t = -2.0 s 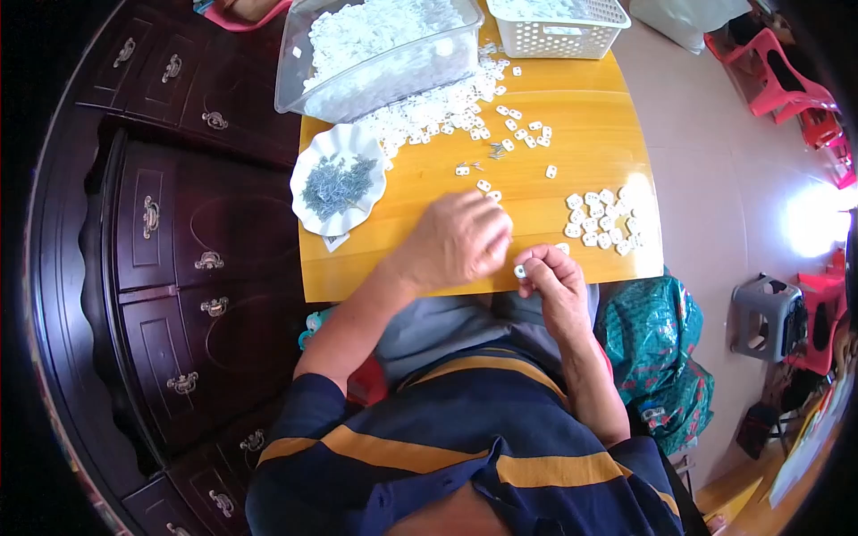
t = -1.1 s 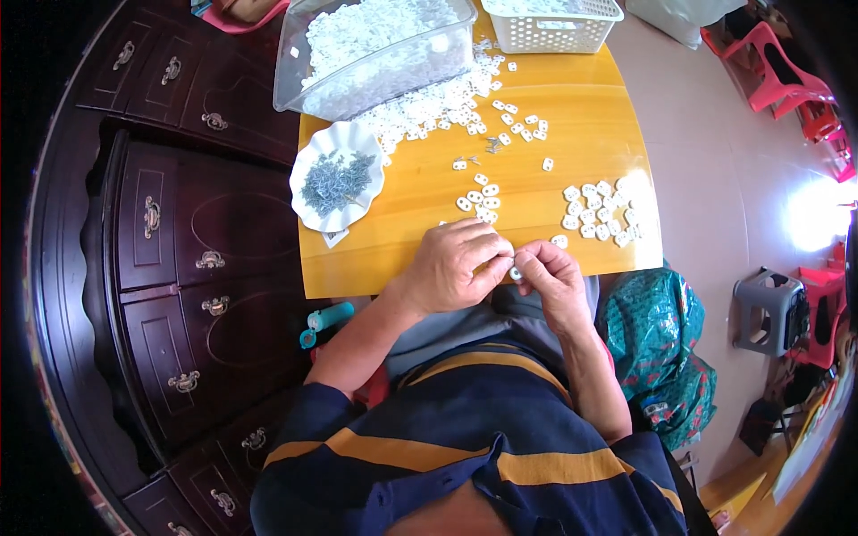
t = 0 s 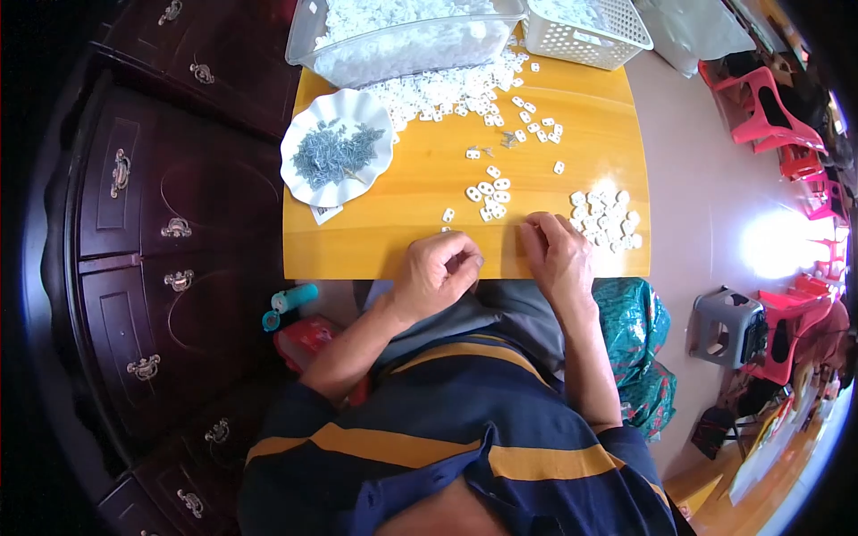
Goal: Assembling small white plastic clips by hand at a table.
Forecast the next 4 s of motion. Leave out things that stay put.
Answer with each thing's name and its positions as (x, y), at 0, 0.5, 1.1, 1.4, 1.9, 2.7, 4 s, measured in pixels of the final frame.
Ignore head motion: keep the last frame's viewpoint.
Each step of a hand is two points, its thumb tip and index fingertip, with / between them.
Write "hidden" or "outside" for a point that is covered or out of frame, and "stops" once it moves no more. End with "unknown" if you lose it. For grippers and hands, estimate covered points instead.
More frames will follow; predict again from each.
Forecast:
white plastic clip half: hidden (525, 253) (523, 259) (519, 260) (496, 229) hidden (489, 226)
white plastic clip half: (448, 214) (448, 214) (448, 214) (448, 214) (448, 214) (447, 212) (496, 264)
left hand: (478, 260)/(474, 263) (500, 262)/(493, 264) (499, 252)/(496, 254) (467, 234)/(463, 237) (420, 226)/(417, 230) (423, 225)/(419, 228) (487, 262)/(484, 262)
right hand: (529, 230)/(534, 228) (535, 248)/(532, 247) (525, 259)/(516, 252) (521, 261)/(522, 256) (495, 236)/(497, 228) (451, 211)/(457, 204) (502, 264)/(496, 256)

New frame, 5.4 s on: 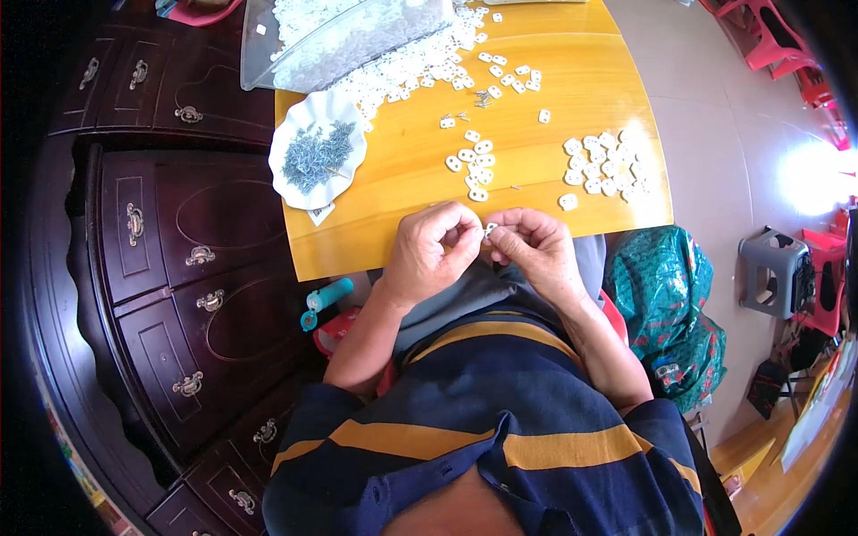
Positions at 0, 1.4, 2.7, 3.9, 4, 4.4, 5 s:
white plastic clip half: (477, 194) (477, 197) (478, 202) (490, 213) (489, 212) (491, 213) (498, 220)
white plastic clip half: (491, 229) (511, 214) (506, 217) stops
left hand: (474, 228)/(471, 234) (476, 201)/(476, 192) (476, 206)/(479, 195) (488, 217)/(490, 203) (488, 217)/(490, 203) (489, 219)/(493, 204) (494, 221)/(501, 206)
right hand: (495, 230)/(486, 223) (514, 215)/(507, 207) (511, 218)/(504, 212) (508, 221)/(503, 216) stops

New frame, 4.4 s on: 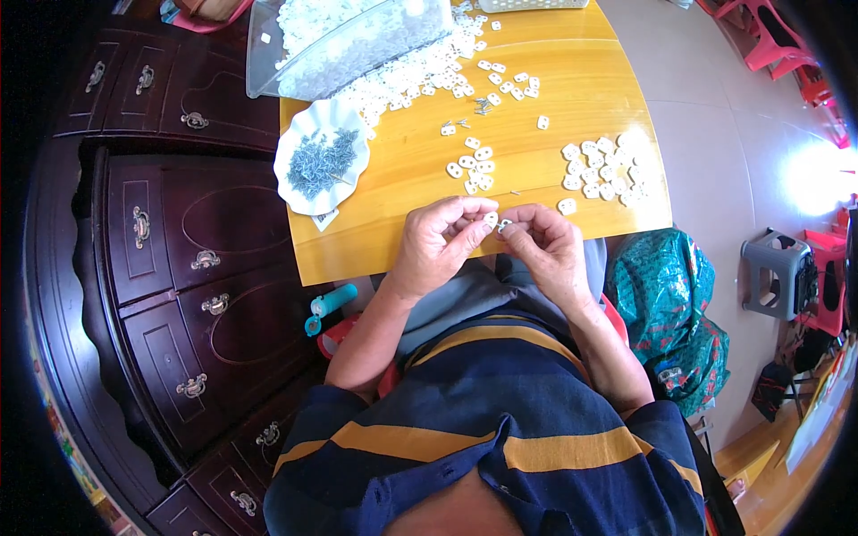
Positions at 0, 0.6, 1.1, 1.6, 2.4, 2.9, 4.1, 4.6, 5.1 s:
white plastic clip half: (491, 218) (497, 225) (505, 227) (502, 232) (503, 233) (527, 218) (593, 208) stops
white plastic clip half: (504, 225) (501, 227) (506, 228) (504, 232) (503, 233) (527, 218) (593, 208) stops
white plastic clip half: hidden hidden (436, 213) (436, 213) (436, 213) hidden (496, 239) (522, 256) (527, 253)
left hand: (489, 224)/(492, 210) (494, 226)/(501, 211) (516, 238)/(513, 197) (511, 239)/(512, 209) (508, 234)/(510, 212) (485, 238)/(481, 207) (491, 239)/(489, 236) (520, 251)/(519, 245) (519, 200)/(519, 189)
right hand: (507, 228)/(501, 222) (506, 227)/(500, 226) (519, 215)/(506, 221) (518, 216)/(503, 231) (516, 219)/(505, 239) (539, 208)/(528, 219) (543, 234)/(539, 238) (533, 239)/(526, 239) (537, 239)/(522, 241)

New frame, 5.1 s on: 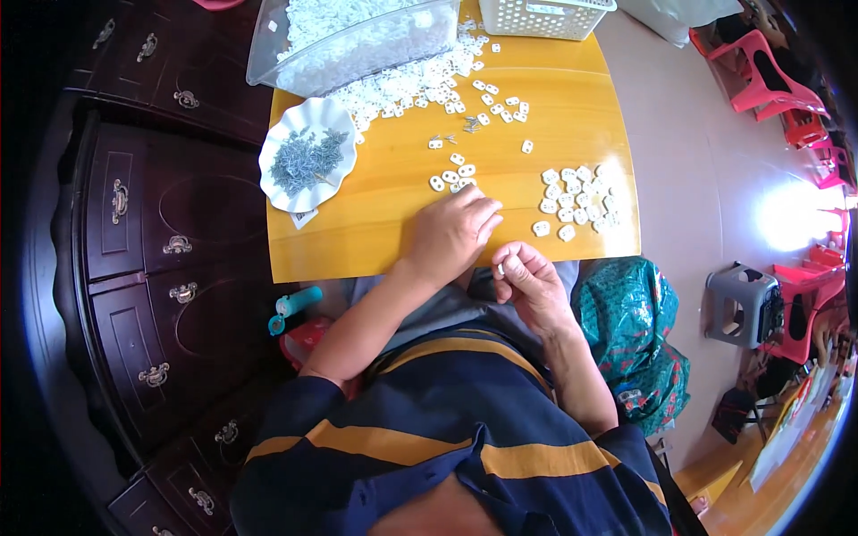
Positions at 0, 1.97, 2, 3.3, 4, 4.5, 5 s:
white plastic clip half: (500, 269) (500, 253) stops
left hand: (496, 218)/(496, 207) (493, 244)/(489, 245) (493, 244)/(489, 245) (486, 246)/(485, 247) (489, 250)/(486, 250) (432, 191)/(432, 179) (434, 193)/(430, 183)

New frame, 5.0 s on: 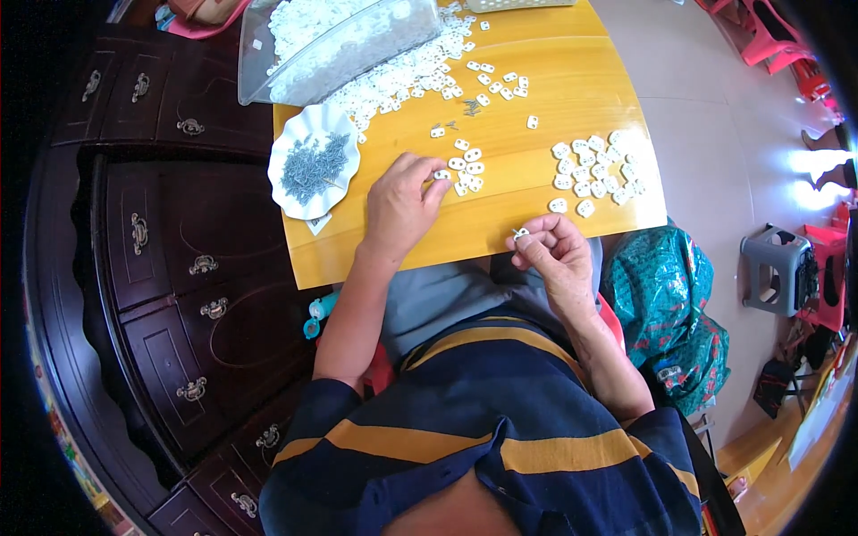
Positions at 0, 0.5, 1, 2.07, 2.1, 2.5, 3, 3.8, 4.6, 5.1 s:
white plastic clip half: (441, 174) (448, 188) hidden (492, 224) (493, 224) (502, 233) (505, 234) (503, 235) (509, 237) (515, 236)
left hand: (444, 182)/(439, 172) (448, 194)/(444, 186) (475, 214)/(478, 207) (491, 228)/(495, 211) (491, 228)/(496, 212) (496, 234)/(503, 218) (498, 235)/(506, 219) (500, 239)/(505, 221) (504, 239)/(512, 225) (524, 255)/(524, 207)

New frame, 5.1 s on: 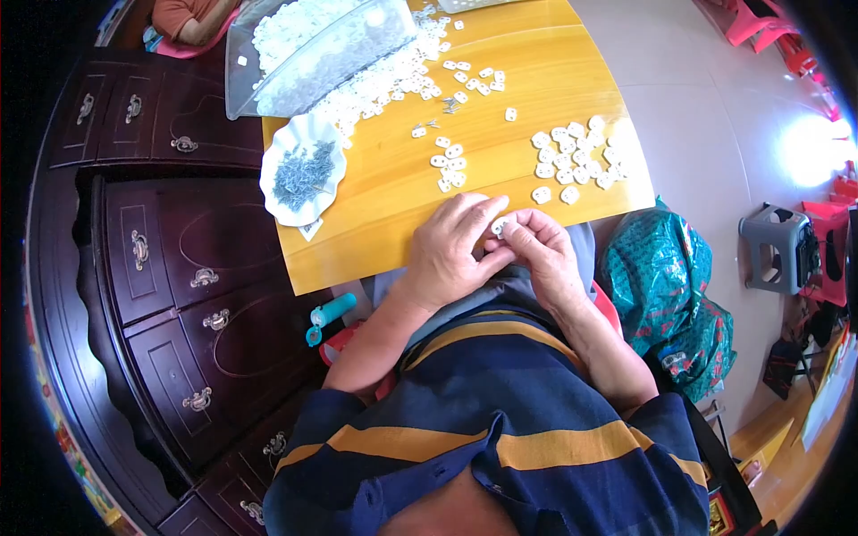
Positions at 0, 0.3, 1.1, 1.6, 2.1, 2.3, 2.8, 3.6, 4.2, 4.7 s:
white plastic clip half: (499, 228) (499, 232) (493, 232) (492, 234) (493, 232) (493, 232) (495, 231) (493, 233) (493, 232) (489, 209)
white plastic clip half: (497, 228) (499, 232) (492, 232) (490, 234) (492, 232) (493, 232) (495, 231) (493, 233) (493, 232) (489, 209)
left hand: (510, 247)/(505, 199) (507, 242)/(508, 212) (486, 241)/(497, 218) (484, 233)/(493, 222) (500, 243)/(498, 220) (500, 241)/(500, 219) (502, 243)/(502, 218) (501, 242)/(503, 220) (502, 239)/(503, 219) (489, 217)/(490, 201)
right hand: (510, 224)/(499, 225) (516, 222)/(504, 227) (506, 227)/(496, 235) (503, 230)/(493, 238) (507, 228)/(498, 238) (507, 228)/(498, 237) (508, 225)/(493, 238) (508, 229)/(495, 238) (508, 228)/(494, 235) (530, 212)/(512, 226)

